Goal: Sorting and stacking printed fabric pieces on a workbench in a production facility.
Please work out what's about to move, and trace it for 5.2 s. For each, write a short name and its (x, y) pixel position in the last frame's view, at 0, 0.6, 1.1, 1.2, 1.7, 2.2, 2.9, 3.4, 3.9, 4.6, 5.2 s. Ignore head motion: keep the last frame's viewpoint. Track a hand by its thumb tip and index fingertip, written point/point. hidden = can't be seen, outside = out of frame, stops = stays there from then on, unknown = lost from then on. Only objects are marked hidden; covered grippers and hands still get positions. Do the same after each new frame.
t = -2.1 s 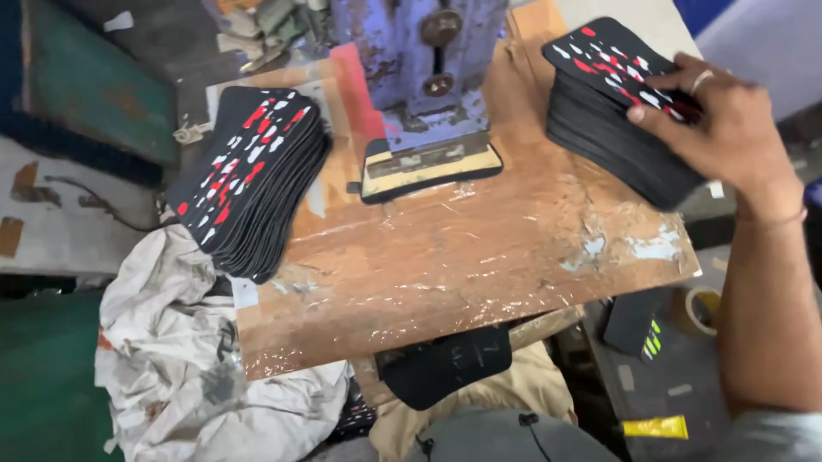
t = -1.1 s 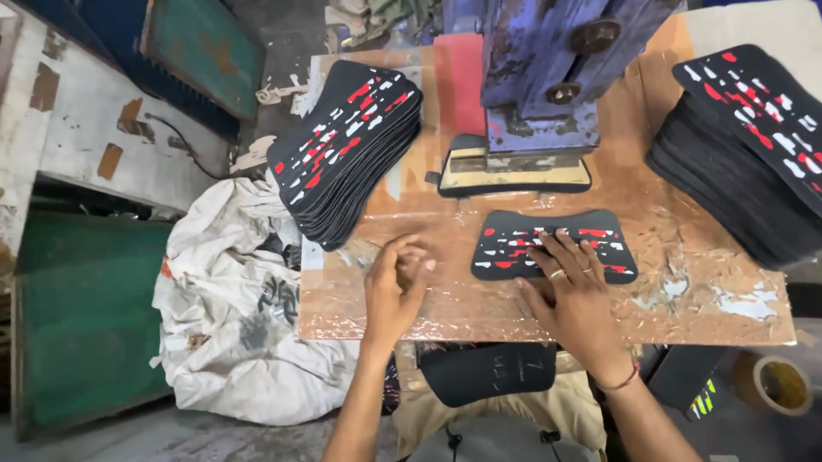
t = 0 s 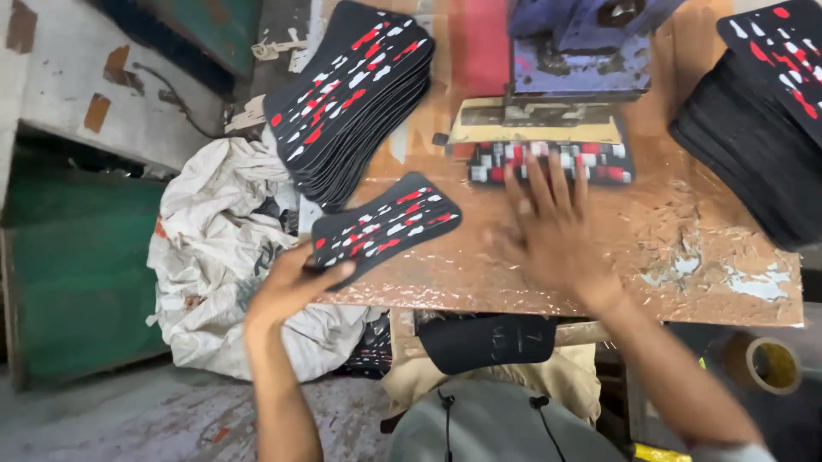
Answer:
black fabric piece with red and white print: (385, 228) (398, 225) (399, 226) (398, 226) (320, 65) (338, 80) (338, 80) (338, 80) (338, 80) (338, 80) hidden
black fabric piece with red and white print: (550, 159) (528, 143) (521, 144) (521, 144) (521, 144) (521, 144) (521, 144) (420, 242) (412, 258) (408, 240) (338, 79)
black fabric piece with red and white print: (790, 58) (790, 58) (790, 58) (790, 58) (790, 58) (543, 231) (561, 225) (609, 207) (521, 148) stops
left hand: (351, 263)/(351, 250) (363, 241)/(366, 229) (361, 247)/(360, 238) (360, 247)/(360, 239) (293, 112)/(276, 84) (419, 221)/(406, 189) (451, 162)/(429, 122) (370, 253)/(374, 236) (382, 250)/(384, 244) (367, 241)/(363, 234) (367, 198)/(351, 180)
right hand: (485, 240)/(510, 173) (450, 212)/(468, 151) (510, 267)/(524, 221) (514, 274)/(527, 228) (745, 149)/(773, 128) (549, 267)/(563, 232) (527, 259)/(541, 235) (523, 270)/(564, 208) (459, 206)/(473, 155) (516, 271)/(523, 229) (747, 177)/outside

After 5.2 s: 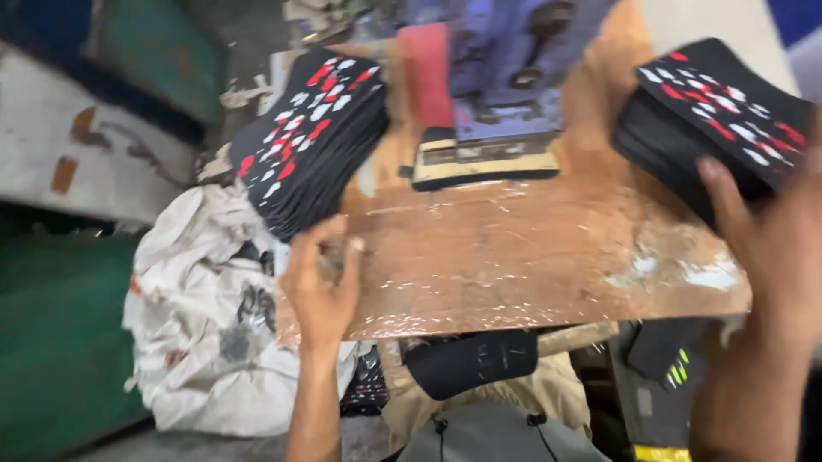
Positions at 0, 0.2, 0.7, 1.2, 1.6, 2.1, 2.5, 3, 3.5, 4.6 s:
black fabric piece with red and white print: (485, 171) (485, 171) (485, 171) (489, 173) (396, 266) (405, 267) (402, 268) (301, 119) stops
black fabric piece with red and white print: (726, 109) (689, 134) (546, 233) (541, 235) (523, 166) (483, 170) (483, 170) (483, 170) (483, 170) (416, 236)
black fabric piece with red and white print: hidden (676, 90) (676, 90) (676, 90) (676, 90) (676, 90) (676, 90) (676, 90) (660, 183) (576, 224)
left hand: (342, 234)/(325, 219) (394, 249)/(386, 228) (392, 229)/(368, 199) (429, 193)/(426, 169) (355, 284)/(352, 283) (363, 283)/(363, 277) (359, 284)/(360, 276) (259, 167)/(197, 135) (399, 251)/(389, 231) (369, 281)/(364, 249)
right hand: (686, 180)/(755, 147) (675, 164)/(690, 126) (517, 264)/(534, 228) (504, 291)/(517, 246) (467, 227)/(483, 168) (463, 255)/(463, 204) (494, 288)/(500, 245) (521, 297)/(531, 251) (641, 212)/(641, 186) (508, 294)/(533, 237)

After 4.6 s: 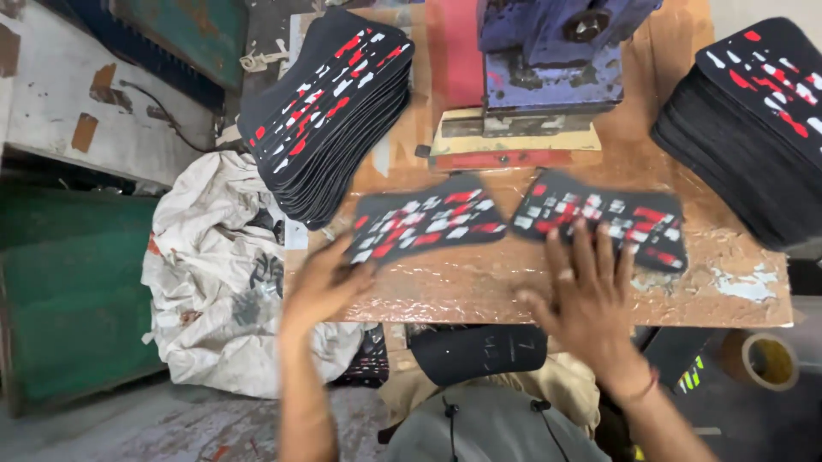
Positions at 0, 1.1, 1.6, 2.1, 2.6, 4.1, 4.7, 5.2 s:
black fabric piece with red and white print: (426, 221) (412, 242) (327, 131) (316, 88) (316, 88) (316, 88) (316, 88) hidden
black fabric piece with red and white print: (598, 221) (502, 152) (502, 152) (502, 152) (502, 152) (409, 240) (403, 244) (311, 93)
black fabric piece with red and white print: (771, 83) (771, 83) (771, 83) (813, 84) (557, 225) (503, 150) stops
black fabric piece with red and white print: hidden hidden hidden hidden (747, 77) (747, 77) (747, 77) (661, 180)
left hand: (375, 263)/(372, 229) (364, 258)/(364, 255) (286, 182)/(278, 163) (355, 219)/(341, 199) (400, 229)/(388, 199) (364, 252)/(367, 244) (357, 256)/(358, 245) (255, 164)/(195, 136)
right hand: (518, 288)/(550, 230) (486, 273)/(496, 222) (503, 290)/(510, 249) (751, 155)/outside (526, 262)/(545, 222) (459, 229)/(469, 174) (508, 282)/(513, 245) (678, 222)/(679, 200)

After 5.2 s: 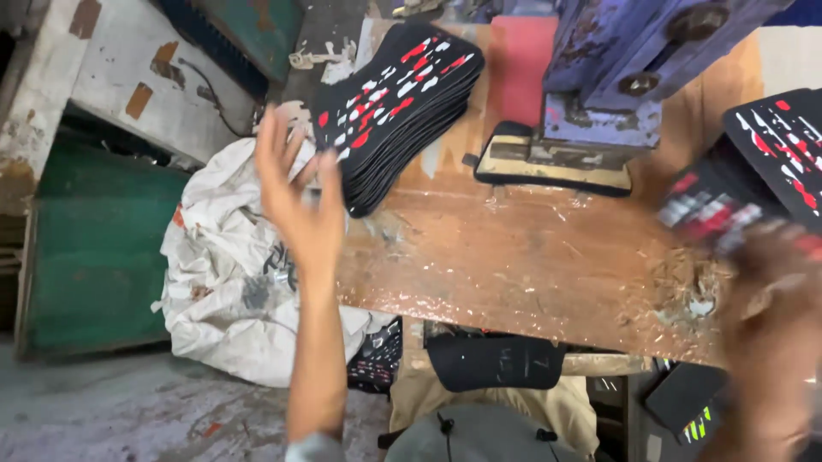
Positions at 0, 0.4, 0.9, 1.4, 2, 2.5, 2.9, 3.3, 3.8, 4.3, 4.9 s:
black fabric piece with red and white print: (552, 173) (552, 173) (552, 173) (440, 235) (436, 257) (433, 251) (377, 82) (392, 100) stops
black fabric piece with red and white print: (732, 221) (577, 253) (578, 251) (581, 255) (556, 187) (552, 178) (552, 178) (552, 178) (552, 178) (551, 191) (437, 253)
black fabric piece with red and white print: (786, 148) (786, 148) (786, 148) (786, 148) (786, 148) (786, 148) (791, 133) (584, 267) (580, 253) (576, 253) (557, 180)
left hand: (332, 158)/(288, 125) (454, 238)/(450, 213) (479, 192)/(455, 152) (394, 265)/(398, 227) (395, 263)/(394, 259) (392, 265)/(390, 258) (342, 108)/(322, 74) (443, 240)/(435, 210) (456, 221)/(439, 185) (479, 203)/(481, 175) (394, 261)/(394, 258)
right hand: (727, 270)/(730, 249) (544, 292)/(560, 255) (543, 290)/(558, 256) (508, 331)/(533, 270) (497, 249)/(516, 197) (530, 305)/(545, 262) (778, 214)/(794, 200) (545, 297)/(567, 258) (540, 278)/(554, 245) (514, 316)/(534, 263) (484, 235)/(503, 179)

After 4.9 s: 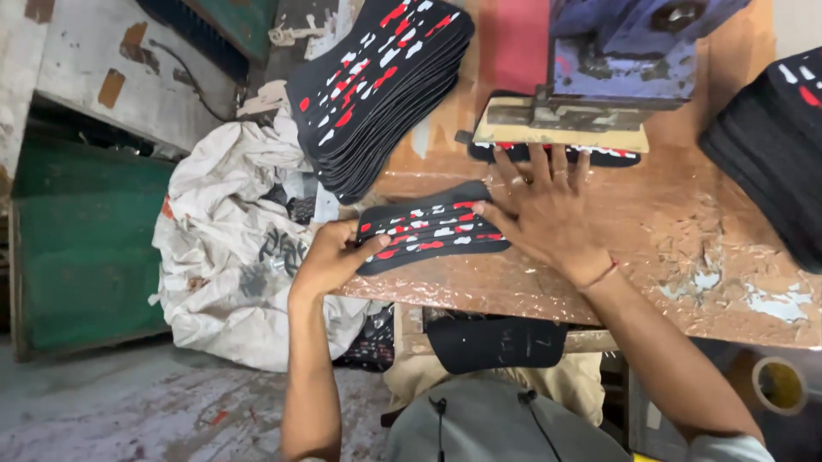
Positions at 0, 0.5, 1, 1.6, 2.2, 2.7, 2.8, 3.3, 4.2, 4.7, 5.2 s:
black fabric piece with red and white print: (430, 228) (429, 227) (331, 55) (358, 72) stops
black fabric piece with red and white print: (555, 146) (550, 144) (550, 144) (550, 144) (559, 139) (435, 210) (434, 215) (431, 220) (424, 222) (425, 223) (380, 384)
black fabric piece with red and white print: (803, 83) (803, 83) (803, 83) (593, 226) (590, 226) (604, 189) (595, 157) (583, 163) (546, 147) stops
left hand: (385, 240)/(385, 236) (382, 241)/(382, 239) (297, 101)/(276, 66) (445, 215)/(436, 184) (483, 153)/(470, 113) (379, 248)/(380, 224) (378, 241)/(380, 231) (378, 237)/(382, 225) (377, 239)/(381, 229) (371, 245)/(374, 232) (334, 301)/(330, 259)
right hand: (478, 208)/(497, 147) (527, 273)/(540, 228) (803, 180)/outside (539, 257)/(556, 227) (543, 252)/(558, 222) (528, 262)/(556, 201) (520, 217)/(548, 157) (501, 195)/(539, 140) (480, 193)/(495, 152) (535, 269)/(544, 231) (786, 172)/outside

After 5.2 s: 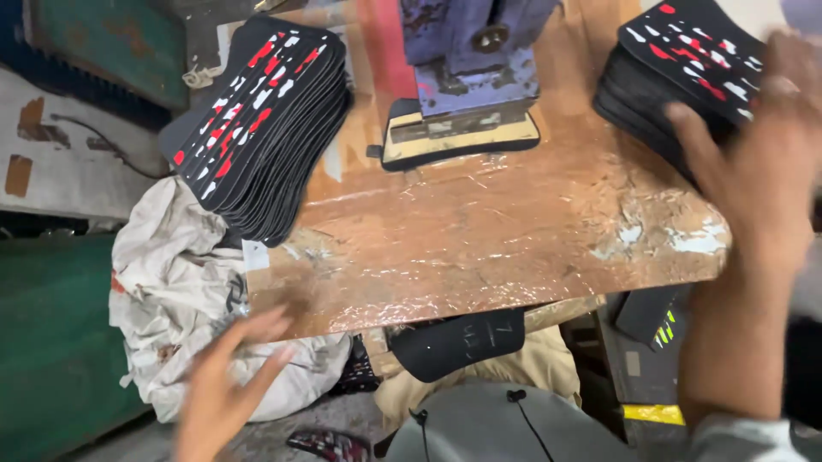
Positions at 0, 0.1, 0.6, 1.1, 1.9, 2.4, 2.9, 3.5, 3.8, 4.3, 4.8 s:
black fabric piece with red and white print: (460, 146) (460, 146) (460, 146) (460, 146) (377, 261) (377, 259) (356, 234) (254, 107) stops
black fabric piece with red and white print: (713, 58) (676, 75) (518, 214) (518, 213) (496, 145) (451, 150) (451, 150) (451, 150) (451, 150) (451, 150) (469, 141)
black fabric piece with red and white print: hidden (724, 75) (724, 75) (724, 75) (724, 75) hidden hidden hidden (530, 216) (501, 234) (497, 230)
left hand: (289, 348)/(274, 308) (340, 293)/(329, 259) (382, 245)/(373, 228) (377, 203)/(350, 171) (340, 276)/(339, 273) (340, 269)/(344, 266) (304, 254)/(292, 244) (375, 229)/(359, 204) (379, 227)/(368, 203) (380, 203)/(352, 173) (409, 166)/(404, 150)
right hand: (673, 121)/(761, 60) (660, 119)/(690, 73) (485, 252)/(493, 217) (488, 249)/(493, 214) (447, 208)/(459, 146) (450, 246)/(446, 193) (481, 269)/(480, 227) (549, 247)/(552, 213) (537, 245)/(549, 207) (504, 236)/(519, 208) (476, 277)/(488, 224)

